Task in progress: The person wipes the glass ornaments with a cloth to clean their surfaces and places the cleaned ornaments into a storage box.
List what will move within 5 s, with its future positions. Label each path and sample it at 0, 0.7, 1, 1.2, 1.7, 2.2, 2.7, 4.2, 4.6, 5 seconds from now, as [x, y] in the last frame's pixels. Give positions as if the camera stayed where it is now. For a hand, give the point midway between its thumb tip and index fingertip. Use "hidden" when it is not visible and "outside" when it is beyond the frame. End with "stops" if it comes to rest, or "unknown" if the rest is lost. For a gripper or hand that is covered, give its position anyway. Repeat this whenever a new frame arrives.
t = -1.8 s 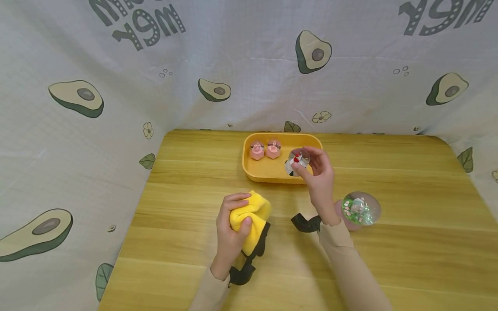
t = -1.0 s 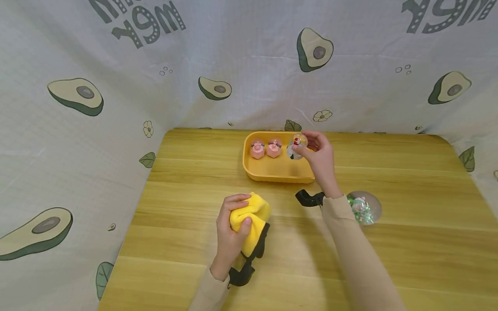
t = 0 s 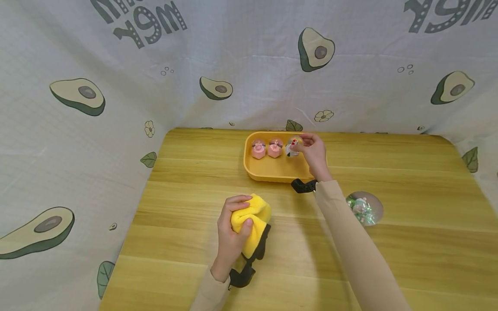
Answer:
right hand: [306, 141] [304, 143] [304, 144] [304, 143] [306, 142] [315, 136] [335, 135] [400, 187] [404, 200] [398, 208]

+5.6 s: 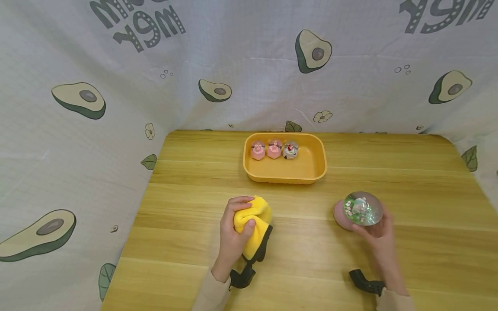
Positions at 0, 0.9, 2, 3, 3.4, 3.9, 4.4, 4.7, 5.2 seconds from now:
yellow cleaning cloth: [254, 225] [254, 225] [253, 224] [253, 223] [250, 218] [249, 208] [255, 202] [260, 204] [274, 205]
large snow globe with pink base: [359, 211] [359, 211] [354, 209] [329, 209] [322, 211] [309, 216] [299, 219] stops
left hand: [262, 215] [262, 215] [260, 213] [257, 212] [252, 205] [244, 198] [254, 195] [263, 195] [289, 204]
right hand: [376, 216] [365, 213] [363, 215] [344, 216] [340, 218] [328, 223] [314, 224] [311, 222] [314, 220]

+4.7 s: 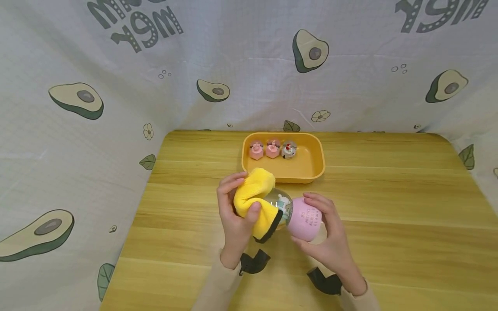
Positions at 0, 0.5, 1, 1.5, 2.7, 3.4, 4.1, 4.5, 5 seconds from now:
yellow cleaning cloth: [258, 203] [271, 204] [272, 205] [266, 209] [263, 208] [264, 207] [262, 206] [256, 210] [261, 206]
large snow globe with pink base: [290, 214] [292, 212] [294, 209] [290, 211] [283, 215] [284, 213] [281, 209] stops
left hand: [260, 194] [286, 202] [286, 198] [284, 201] [285, 207] [283, 202] [282, 206] [275, 202] [280, 204]
right hand: [309, 220] [311, 218] [313, 215] [310, 213] [304, 220] [306, 214] [303, 208] [298, 221] [299, 212]

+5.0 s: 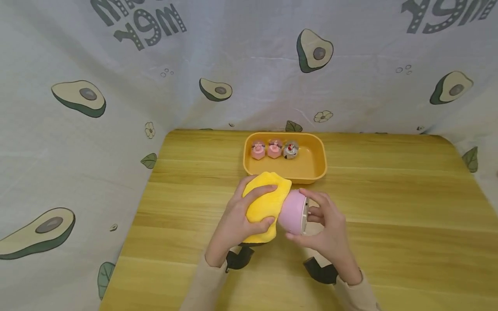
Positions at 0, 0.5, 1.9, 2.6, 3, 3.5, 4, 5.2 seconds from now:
right hand: [302, 214] [303, 216] [300, 211] [297, 222] [302, 207] [309, 201] [303, 222] [305, 211]

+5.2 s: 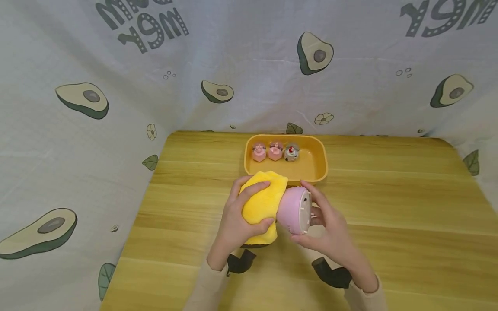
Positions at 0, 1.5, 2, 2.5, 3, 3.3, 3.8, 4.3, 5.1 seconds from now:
right hand: [305, 212] [305, 217] [305, 208] [302, 214] [305, 213] [310, 202] [303, 217] [307, 205] [313, 204]

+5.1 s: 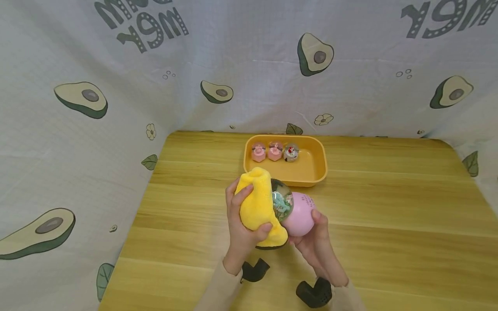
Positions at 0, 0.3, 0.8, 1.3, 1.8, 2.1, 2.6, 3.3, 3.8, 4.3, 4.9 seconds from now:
yellow cleaning cloth: [259, 208] [257, 206] [250, 203] [249, 205] [250, 208] [251, 209] [253, 212] [257, 217] [255, 216] [252, 212] [249, 211]
large snow globe with pink base: [289, 208] [294, 208] [300, 206] [307, 207] [305, 207] [302, 216] [317, 211] [305, 209] [300, 204] [290, 203] [287, 203]
left hand: [271, 205] [269, 202] [266, 197] [264, 196] [261, 196] [259, 198] [262, 201] [264, 204] [263, 203] [259, 200] [256, 198]
right hand: [312, 205] [318, 207] [326, 208] [327, 208] [321, 210] [315, 222] [316, 217] [319, 203] [308, 205] [297, 205] [299, 210]

